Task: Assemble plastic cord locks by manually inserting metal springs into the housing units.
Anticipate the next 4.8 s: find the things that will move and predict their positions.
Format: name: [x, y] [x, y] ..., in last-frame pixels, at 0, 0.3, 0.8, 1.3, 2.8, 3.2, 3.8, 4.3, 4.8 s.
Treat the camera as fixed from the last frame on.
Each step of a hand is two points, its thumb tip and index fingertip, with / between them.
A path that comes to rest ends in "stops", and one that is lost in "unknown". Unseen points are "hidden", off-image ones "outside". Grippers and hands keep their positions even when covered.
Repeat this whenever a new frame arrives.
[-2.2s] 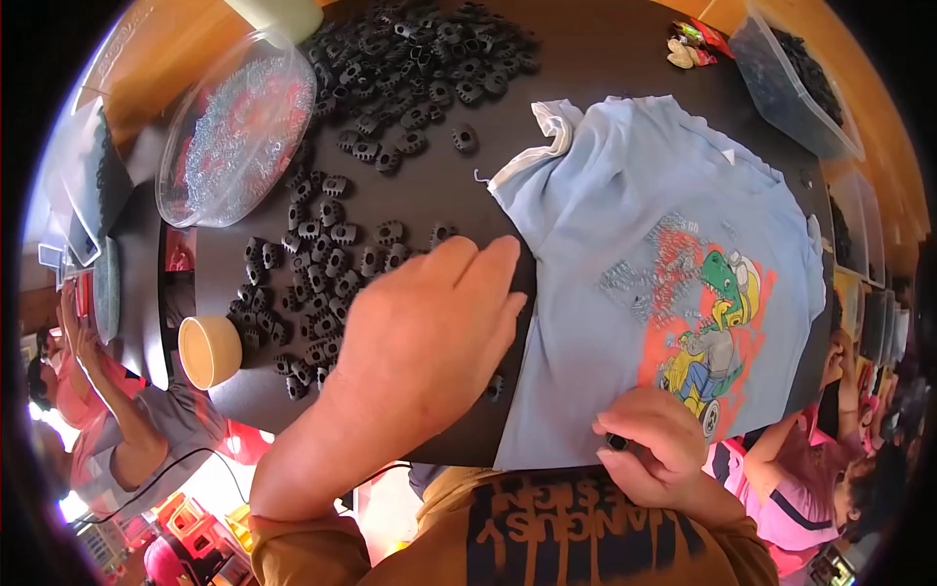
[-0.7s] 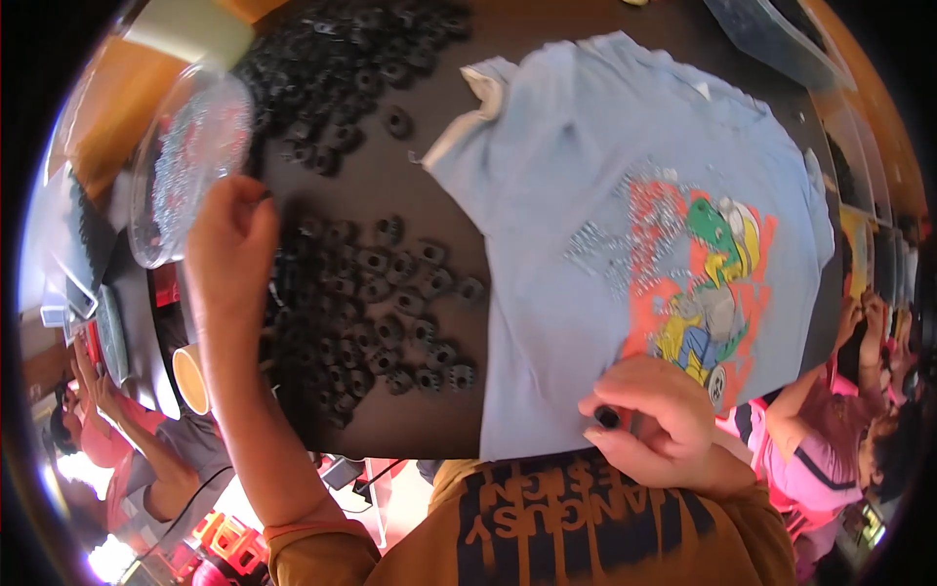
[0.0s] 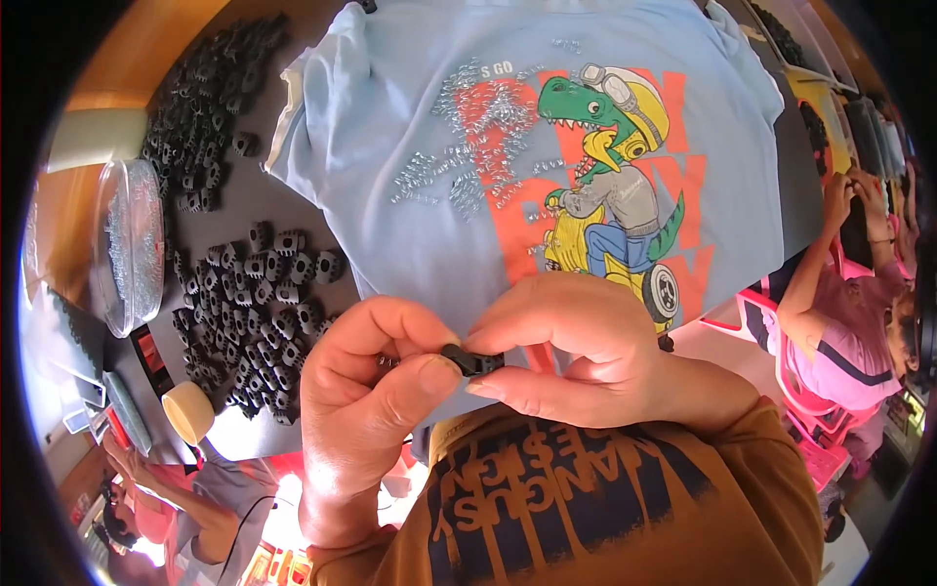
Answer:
black cord lock plunger: [457, 356] [455, 351] [433, 283] [434, 268] [434, 270] [428, 328] [455, 370] [470, 361] [475, 357]
small metal spring: hidden hidden hidden [408, 334] [467, 364] [461, 370] [464, 377] hidden hidden
left hand: [441, 377]/[435, 335] [442, 371]/[431, 333] [417, 312]/[423, 275] [384, 344]/[377, 294] [410, 300]/[420, 253] [416, 346]/[406, 318] [429, 385]/[432, 357] [438, 384]/[448, 351] [478, 364]/[462, 327]

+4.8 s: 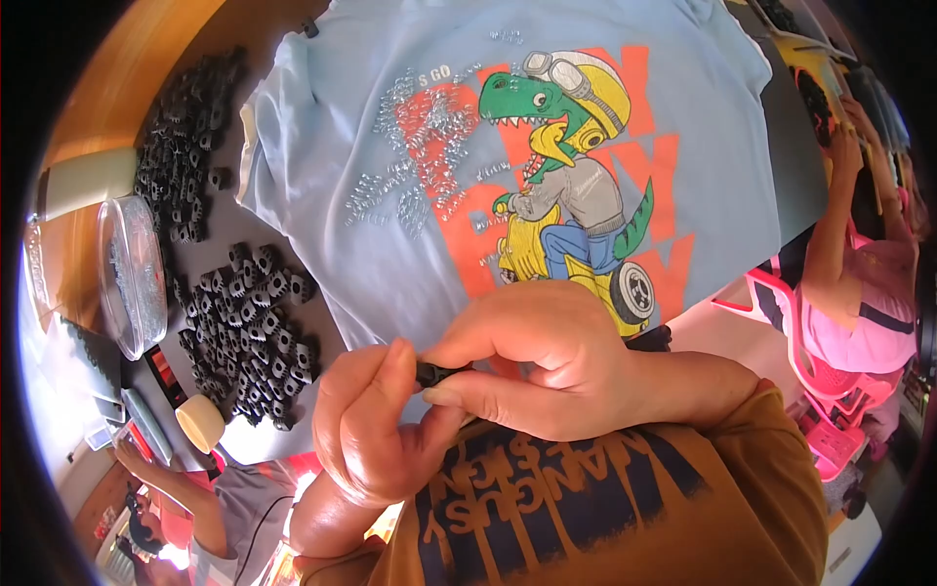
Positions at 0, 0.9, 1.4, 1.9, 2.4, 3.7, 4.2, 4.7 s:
black cord lock housing: [435, 375] [435, 211] hidden hidden hidden hidden hidden hidden
black cord lock housing: [220, 179] [220, 179] [220, 179] [223, 174] [227, 170] [519, 367] [513, 358] [520, 350]
left hand: [446, 373]/[409, 345] [437, 357]/[427, 340] [461, 362]/[452, 338] [468, 394]/[461, 346] [478, 400]/[474, 356] [399, 260]/[390, 226] [443, 244]/[445, 204] [440, 256]/[452, 217]
right hand: [447, 399]/[442, 372] [451, 271]/[434, 214] unknown

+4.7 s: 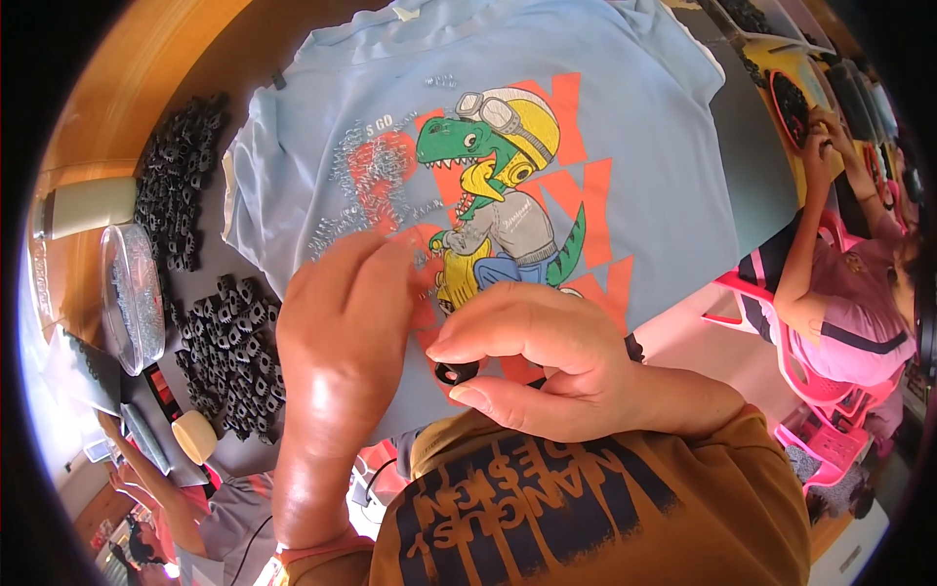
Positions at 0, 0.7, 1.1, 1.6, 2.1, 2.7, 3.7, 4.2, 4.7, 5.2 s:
black cord lock housing: [457, 371] [447, 381] [456, 378] [486, 363] [486, 366] [480, 383] [460, 373] [463, 372] [465, 361] [455, 356]
small metal spring: hidden [422, 398] [452, 379] [470, 372] [488, 365] [480, 383] [451, 375] hidden hidden hidden
black cord lock plunger: hidden hidden hidden hidden hidden hidden [429, 374] [436, 369] [456, 360] [450, 354]
left hand: [394, 287]/[399, 253] [402, 403]/[406, 357] [419, 379]/[432, 357] [448, 380]/[434, 353] [215, 308]/[197, 278] [200, 218]/[195, 204] [424, 392]/[424, 347] [417, 379]/[424, 336] [427, 366]/[446, 330] [418, 362]/[434, 330]
right hand: [467, 393]/[440, 354] [466, 393]/[439, 366] [476, 395]/[449, 369] [497, 376]/[471, 351] [503, 375]/[475, 345] [492, 396]/[463, 364] [460, 397]/[454, 365] [460, 396]/[450, 360] [467, 378]/[461, 352] [468, 366]/[456, 347]

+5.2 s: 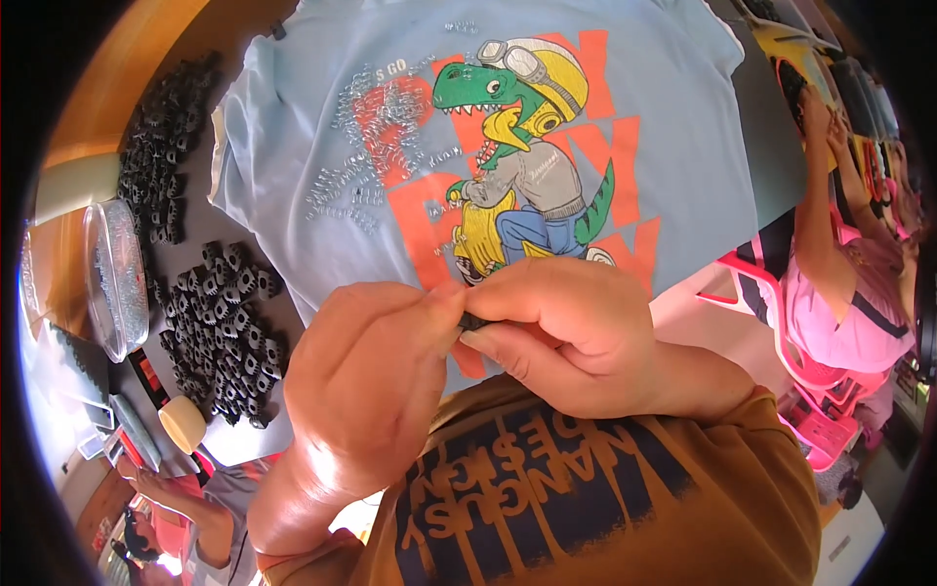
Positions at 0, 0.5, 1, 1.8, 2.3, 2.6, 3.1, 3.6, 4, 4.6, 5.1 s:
black cord lock housing: [473, 321] [471, 310] [484, 297] [484, 279] [488, 271] [526, 240] hidden hidden hidden hidden hidden
black cord lock plunger: [466, 319] [458, 310] [476, 295] [474, 275] [481, 270] [511, 234] hidden hidden hidden hidden hidden
black cord lock housing: hidden hidden hidden hidden hidden hidden hidden hidden hidden [174, 200] [470, 317]
left hand: [430, 330]/[450, 292] [446, 337]/[442, 263] [474, 303]/[461, 248] [478, 279]/[459, 192] [479, 268]/[460, 213] [463, 335]/[426, 260] [442, 340]/[438, 307] [465, 375]/[463, 328] [470, 401]/[476, 352] [475, 385]/[476, 341] [437, 378]/[421, 357]
right hand: [484, 333]/[473, 311] [478, 336]/[462, 309] [487, 321]/[462, 298] [520, 290]/[480, 261] [524, 290]/[481, 257] [567, 256]/[529, 206] unknown

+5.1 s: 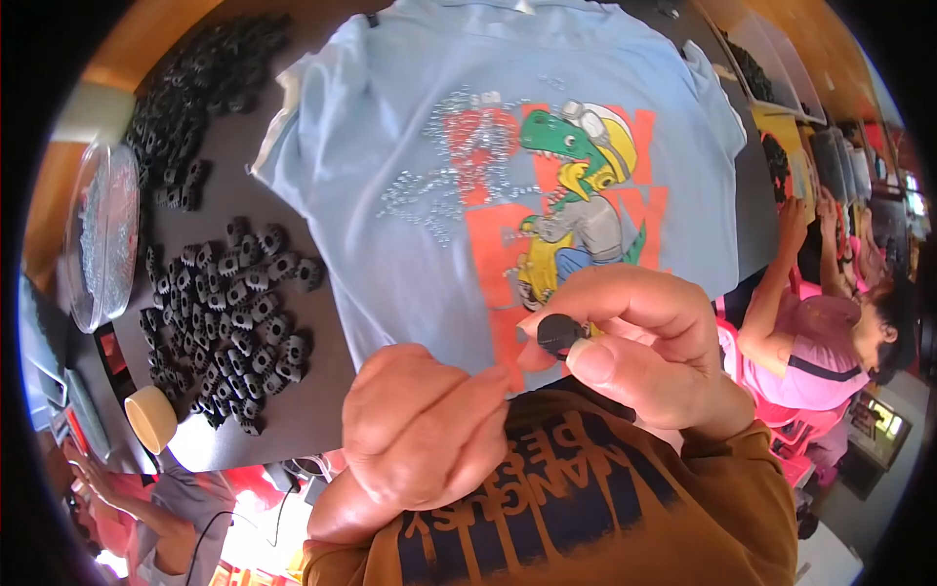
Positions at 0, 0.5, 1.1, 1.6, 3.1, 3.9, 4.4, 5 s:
black cord lock housing: [558, 334] [552, 371] [579, 334] [598, 318] [617, 297] [589, 311] [519, 368] [465, 390]
small metal spring: hidden hidden hidden [537, 231] [563, 284] [572, 318] [508, 370] [459, 391]
left hand: [489, 393]/[503, 368] [514, 388]/[538, 360] [495, 202]/[512, 180] [519, 256]/[534, 219] [556, 284]/[534, 274] [549, 334]/[559, 316] [468, 383]/[476, 364] [274, 287]/[219, 229]
right hand: [571, 371]/[533, 344] [569, 397]/[545, 362] [570, 352]/[582, 318] [587, 339]/[588, 296] [590, 305]/[591, 282] [583, 329]/[607, 295] [514, 385]/[512, 358] [455, 406]/[446, 375]

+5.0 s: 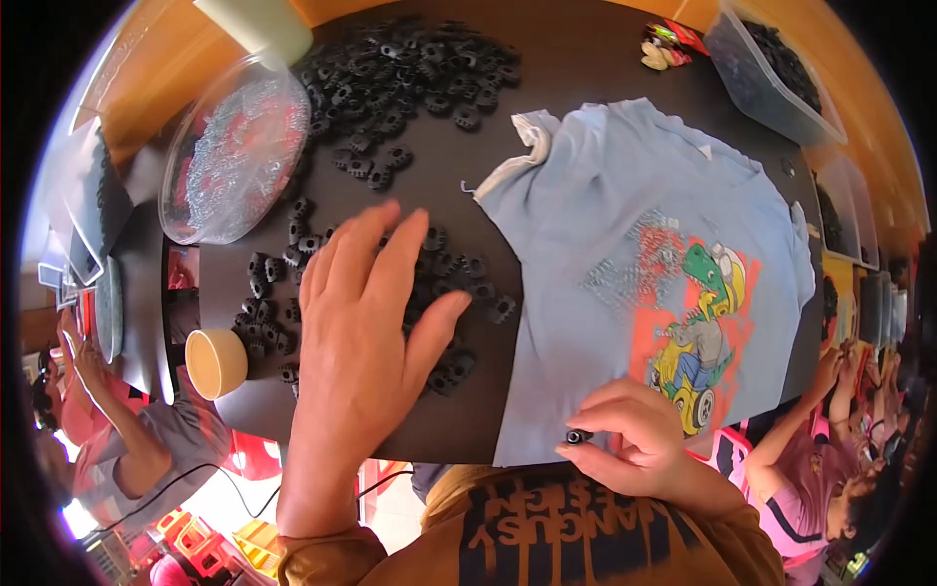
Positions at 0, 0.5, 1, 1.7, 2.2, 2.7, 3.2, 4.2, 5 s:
black cord lock housing: [578, 437] [574, 440] [573, 440] [574, 439] [559, 449] [555, 444] [555, 445] [553, 453] [589, 434]
small metal spring: [572, 437] [568, 440] [567, 441] [569, 439] [551, 450] [548, 445] [547, 445] [546, 454] [582, 435]
clear round tray of springs: [236, 149] [236, 149] [236, 149] [236, 149] [206, 134] [210, 146] [236, 130] [224, 143] [232, 144]
left hand: [448, 303]/[415, 228] [442, 261]/[391, 176] [347, 238]/[301, 182] [302, 213]/[282, 164] [215, 192]/[200, 204] [222, 202]/[208, 207] [250, 175]/[224, 113] [265, 174]/[272, 120] [265, 186]/[272, 119]
right hand: [560, 448]/[572, 421] [558, 453]/[568, 425] [556, 453]/[565, 426] [560, 452]/[570, 426] [549, 463]/[558, 437] [545, 461]/[560, 437] [546, 461]/[557, 438] [544, 468]/[553, 442] [575, 451]/[588, 423]

